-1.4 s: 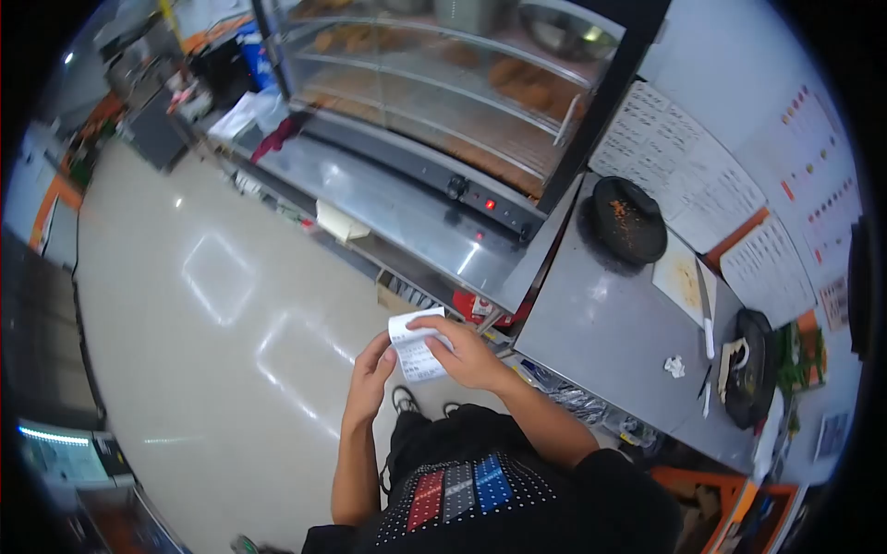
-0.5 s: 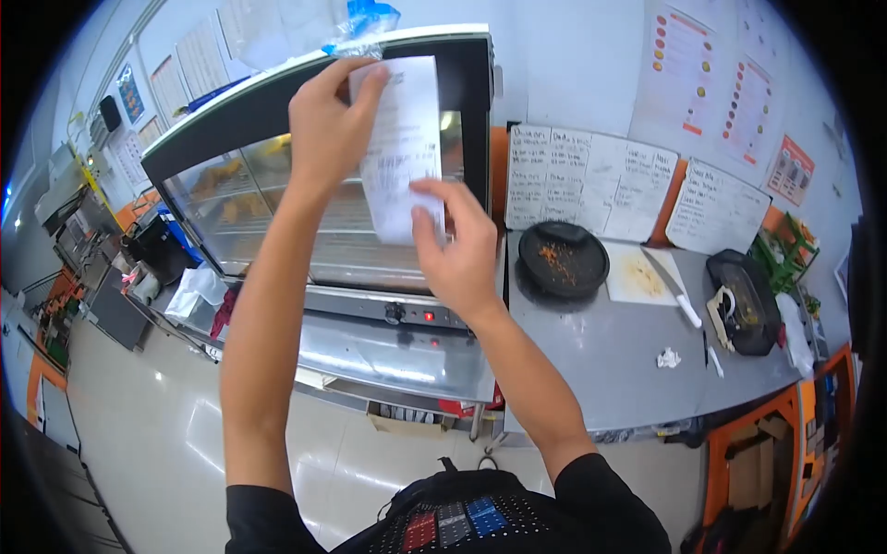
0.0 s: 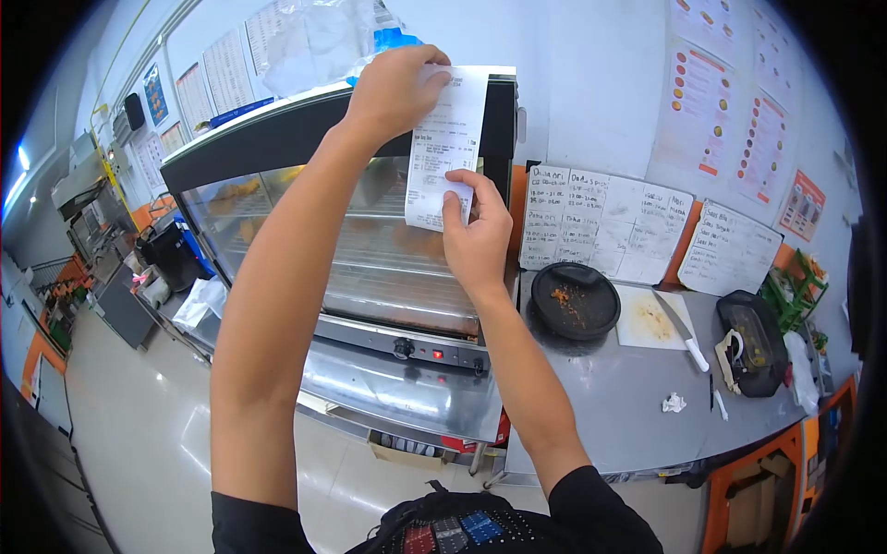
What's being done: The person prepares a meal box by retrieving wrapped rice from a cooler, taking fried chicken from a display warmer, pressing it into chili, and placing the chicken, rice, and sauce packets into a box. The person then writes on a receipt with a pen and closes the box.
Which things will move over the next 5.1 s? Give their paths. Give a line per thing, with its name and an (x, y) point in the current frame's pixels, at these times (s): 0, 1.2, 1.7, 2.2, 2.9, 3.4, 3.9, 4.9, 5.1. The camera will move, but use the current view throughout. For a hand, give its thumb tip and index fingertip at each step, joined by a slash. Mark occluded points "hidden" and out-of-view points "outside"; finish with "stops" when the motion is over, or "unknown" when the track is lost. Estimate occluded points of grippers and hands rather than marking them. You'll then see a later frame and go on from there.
white paper receipt: (445, 147) (454, 151) (454, 147) (444, 135) (443, 122) (446, 124) (446, 150) hidden hidden
left hand: (443, 75)/(442, 65) (476, 82)/(456, 78) (477, 72)/(443, 88) (465, 66)/(432, 91) (452, 36)/(433, 75) (466, 46)/(439, 81) (412, 90)/(414, 76) outside outside
right hand: (452, 197)/(452, 179) (461, 201)/(464, 185) (465, 203)/(467, 190) (481, 395)/(485, 384) (515, 430)/(517, 421) (513, 430)/(516, 422) (512, 429)/(515, 424) (451, 451)/(460, 454) (432, 480)/(439, 480)

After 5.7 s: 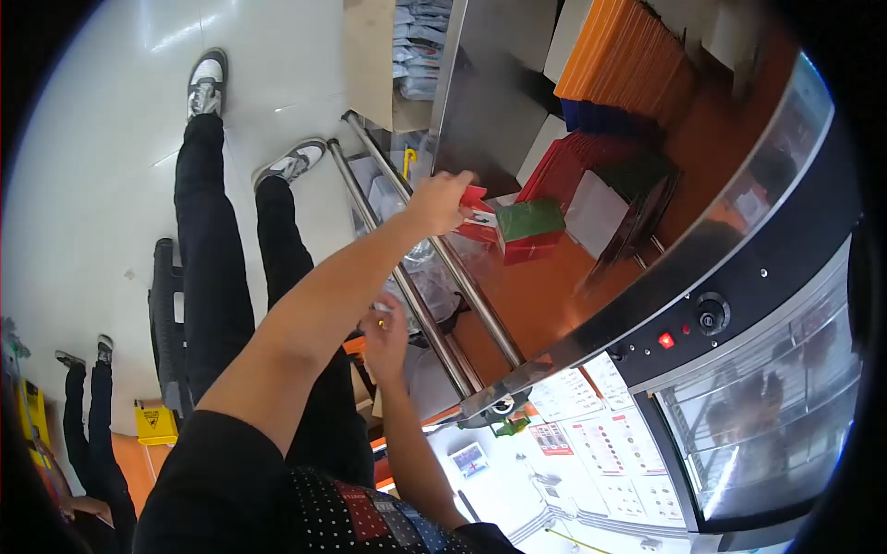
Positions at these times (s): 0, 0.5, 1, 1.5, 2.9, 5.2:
red and white cardboard meal box: (510, 226) (373, 250) (534, 492) (558, 344) hidden hidden
left hand: (467, 213)/(475, 185) (359, 279)/(348, 228) outside/(609, 531) (602, 479)/(590, 469) unknown
right hand: (365, 313)/(376, 296) (343, 309)/(375, 283) (480, 410)/(506, 384) (528, 377)/(521, 368) (621, 312)/(642, 317) unknown

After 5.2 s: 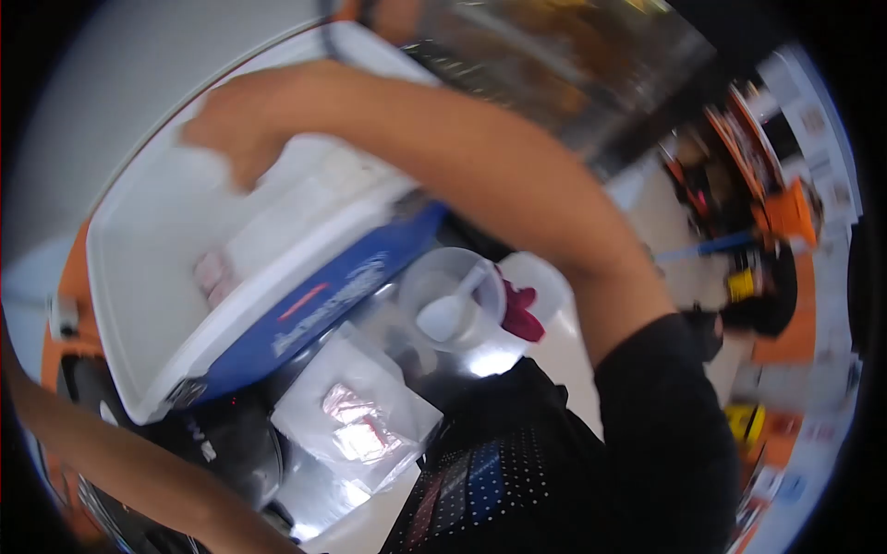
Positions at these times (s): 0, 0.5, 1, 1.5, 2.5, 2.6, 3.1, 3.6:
blue cooler lid: (125, 97) (279, 141) (485, 159) stops
white wrapped rice portion: (205, 163) (572, 352) (648, 295) (649, 248) (647, 112) (640, 115) hidden hidden
right hand: (251, 183)/(214, 149) (568, 368)/(567, 336) (649, 307)/(647, 281) (652, 254)/(646, 240) (648, 109)/(645, 103) (642, 112)/(641, 109) (655, 145)/(653, 145) (651, 230)/(644, 227)

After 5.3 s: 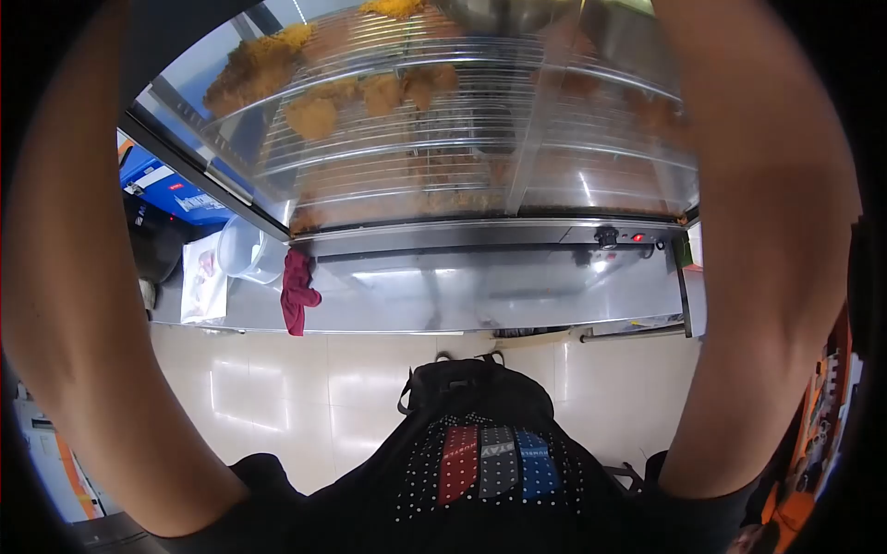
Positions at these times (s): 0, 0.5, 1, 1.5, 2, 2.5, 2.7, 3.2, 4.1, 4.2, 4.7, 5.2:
clear plastic glove: hidden hidden outside (426, 170) (488, 199) (474, 243) (466, 278) (454, 305) (504, 291) (517, 282) (535, 294) (556, 274)

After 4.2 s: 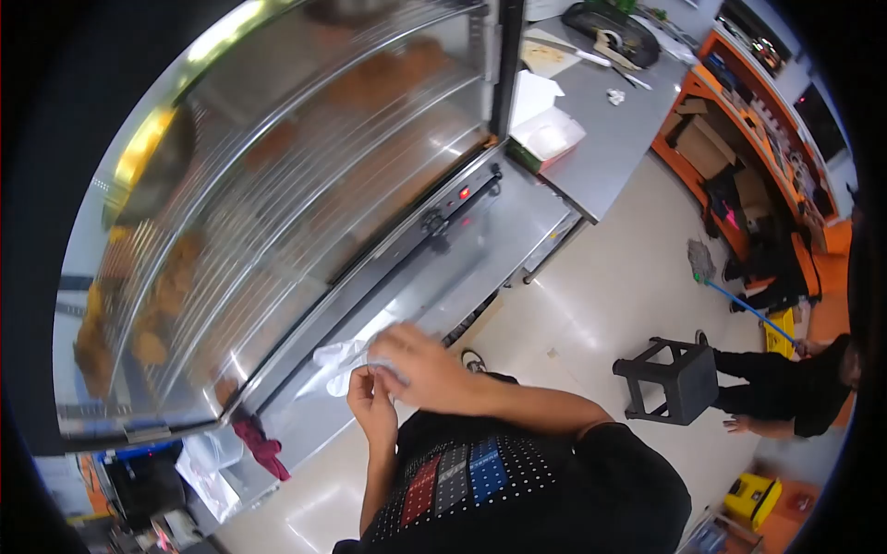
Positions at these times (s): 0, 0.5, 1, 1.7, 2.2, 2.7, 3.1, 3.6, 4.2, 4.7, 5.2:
clear plastic glove: (346, 363) (381, 349) (388, 315) (368, 380) hidden hidden hidden hidden hidden hidden hidden
sliding glass warmer door: (187, 291) (187, 291) (187, 291) (187, 291) (187, 291) (173, 315) (195, 271) (149, 297) (149, 297) (149, 297) (190, 284)
fried chicken piece: (148, 346) (148, 346) (148, 346) (148, 346) (148, 346) (148, 346) (148, 346) (148, 346) (140, 373) (221, 428) (448, 414)
left hand: (380, 370)/(381, 372) (399, 355)/(403, 358) (416, 364)/(413, 367) (386, 459)/(386, 450) (337, 426)/(338, 412) (305, 426)/(302, 410) (322, 445)/(328, 434) (348, 441)/(356, 427) (325, 431)/(331, 421) (210, 374)/(194, 375) (183, 363)/(170, 366)
right hand: (386, 375)/(377, 357) (428, 368)/(412, 360) (405, 327)/(402, 307) (337, 365)/(360, 318) (220, 393)/(216, 387) (158, 442)/(156, 435) (172, 392)/(176, 393) (137, 378)/(138, 360) (140, 396)/(135, 370) (221, 456)/(210, 404) (453, 432)/(453, 390)

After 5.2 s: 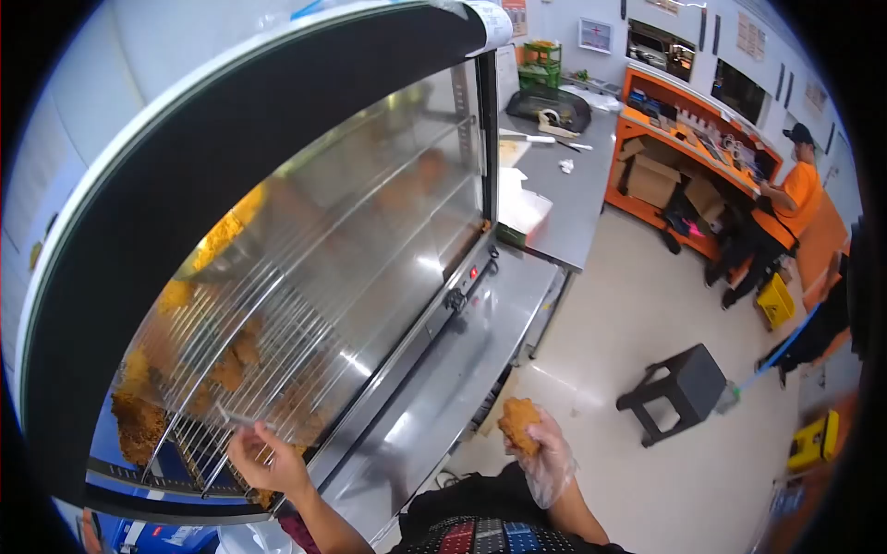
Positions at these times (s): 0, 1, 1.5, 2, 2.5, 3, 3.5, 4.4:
sliding glass warmer door: (284, 332) (262, 349) (240, 361) (219, 386) (218, 450) hidden hidden hidden
fried chicken piece: (520, 424) (636, 362) (655, 335) (633, 319) (594, 221) (502, 130) (493, 126) (493, 126)
black stone pestle: hidden hidden hidden hidden (437, 164) (437, 164) (433, 167) (449, 130)
left hand: (254, 424)/(239, 427) (222, 467)/(222, 476) (210, 487)/(217, 502) (195, 502)/(208, 511) (270, 468)/(264, 468) (496, 319)/(487, 328) (596, 368)/(592, 378) (575, 356)/(572, 361)
right hand: (531, 428)/(517, 405) (629, 367)/(617, 360) (647, 338)/(637, 335) (626, 329)/(618, 331) (593, 238)/(593, 241) (491, 154)/(487, 150) (444, 157)/(444, 161) (462, 124)/(457, 128)

